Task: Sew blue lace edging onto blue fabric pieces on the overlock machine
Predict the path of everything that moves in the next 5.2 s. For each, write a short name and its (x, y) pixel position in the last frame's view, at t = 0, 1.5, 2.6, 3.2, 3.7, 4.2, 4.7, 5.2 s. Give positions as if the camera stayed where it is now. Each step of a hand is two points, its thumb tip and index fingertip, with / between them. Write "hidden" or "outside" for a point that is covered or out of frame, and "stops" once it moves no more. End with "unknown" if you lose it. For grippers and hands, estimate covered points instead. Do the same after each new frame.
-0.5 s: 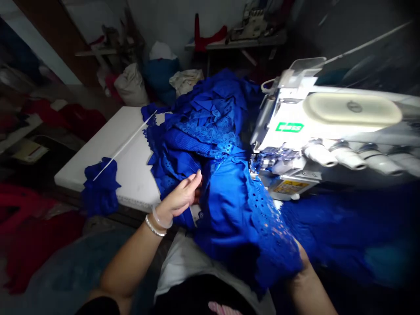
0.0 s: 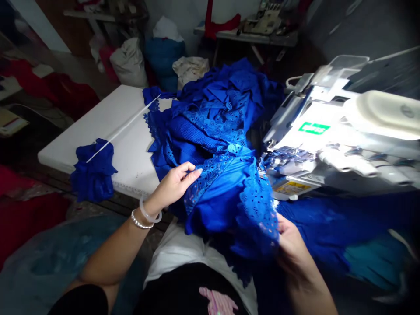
blue fabric piece: (220, 203) (227, 206) (237, 224) (250, 206) (284, 217) (271, 211) (242, 187) (248, 171)
blue lace edging strip: (257, 206) (243, 175) (236, 178) hidden hidden (230, 187) (248, 196) (264, 185)
left hand: (202, 172)/(196, 178) (226, 207)/(217, 210) (253, 177)/(251, 178) unknown
right hand: (255, 223)/(249, 211) (250, 244)/(244, 234) (252, 270)/(262, 276) (301, 209)/(289, 204) (375, 214)/(362, 233) (278, 219)/(283, 212) (242, 218)/(237, 222) (257, 214)/(251, 212)

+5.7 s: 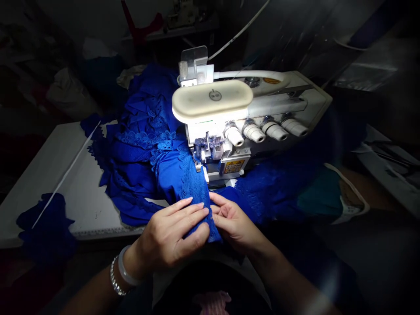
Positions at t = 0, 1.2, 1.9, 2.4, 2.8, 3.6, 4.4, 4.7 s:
blue fabric piece: (176, 179) (196, 197) (171, 182) (174, 175) (174, 175) (185, 206) (192, 208) (169, 176)
blue lace edging strip: (198, 199) (175, 186) (194, 194) (198, 190) (197, 187) (176, 181) (174, 189) (194, 185)
left hand: (200, 234)/(208, 230) (179, 187)/(191, 176) (196, 233)/(208, 227) (200, 228)/(210, 220) (197, 227)/(208, 219) (178, 191)/(185, 178) (173, 184)/(178, 172) (191, 221)/(203, 215)
right hand: (203, 215)/(193, 195) (200, 211)/(203, 216) (205, 216)/(191, 199) (204, 201)/(193, 193) (197, 204)/(187, 199) (203, 204)/(198, 198) (208, 201)/(207, 190) (195, 208)/(188, 197)

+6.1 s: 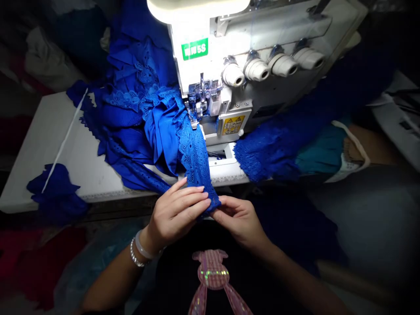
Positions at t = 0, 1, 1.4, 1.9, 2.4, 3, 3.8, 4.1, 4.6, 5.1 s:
blue fabric piece: (167, 144) (193, 171) (165, 149) (166, 147) (160, 145) (162, 126) (166, 124) (164, 119) (164, 122) (166, 125)
blue lace edging strip: (197, 162) (167, 134) (198, 174) (198, 173) (195, 172) (193, 178) (195, 180) (194, 181) (195, 182) (197, 181)
left hand: (201, 212)/(211, 205) (165, 141)/(164, 135) (206, 227)/(216, 224) (204, 232)/(216, 228) (215, 226)/(209, 205) (183, 159)/(192, 159) (187, 149)/(199, 138) (183, 150)/(197, 137) (186, 152)/(195, 149) (187, 162)/(201, 148)
right hand: (205, 213)/(203, 207) (215, 207)/(213, 205) (217, 227)/(214, 199) (218, 229)/(215, 194) (211, 235)/(188, 229) (208, 234)/(194, 223) (207, 249)/(198, 226) (206, 246)/(202, 229) stops

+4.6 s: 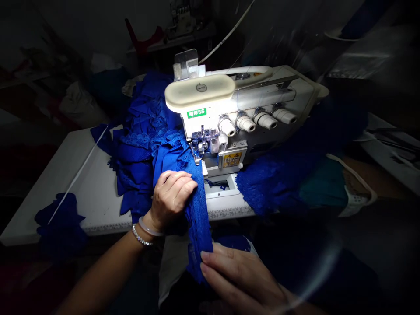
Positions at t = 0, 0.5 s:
left hand: (191, 188)/(199, 184) (192, 197)/(204, 184)

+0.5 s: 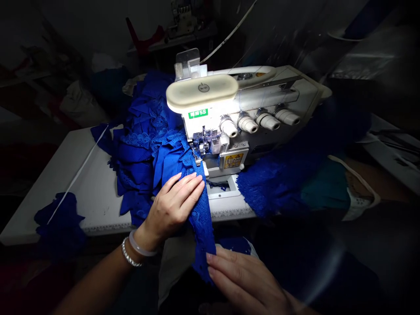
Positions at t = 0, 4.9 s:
blue fabric piece: (174, 164) (209, 236)
blue lace edging strip: (202, 219) (198, 175)
left hand: (192, 198)/(205, 185) outside

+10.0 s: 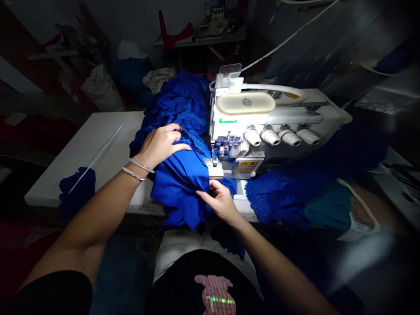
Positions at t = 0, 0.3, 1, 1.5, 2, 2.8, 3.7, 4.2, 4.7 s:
blue fabric piece: (184, 188) (196, 193) (188, 190) (190, 198) (188, 196) (195, 197) (206, 200) (207, 197) (210, 195)
blue lace edging strip: (196, 144) (194, 154) (203, 145) (196, 142) (187, 140) (192, 146) (197, 153) (196, 152) (200, 149)
left hand: (190, 149)/(178, 148) (197, 178)/(203, 175) (200, 136)/(206, 126) (177, 141)/(173, 100) (178, 87)/(184, 75) (192, 162)/(192, 161) (212, 185)/(214, 169) (218, 188)/(218, 169) (216, 186)/(223, 169)
right hand: (198, 195)/(199, 187) (201, 199)/(200, 196) (197, 197)/(193, 197) (202, 188)/(196, 185) (202, 184)/(195, 180) (208, 182)/(203, 187) (209, 216)/(205, 220) (208, 222)/(205, 228) (217, 220)/(217, 224)

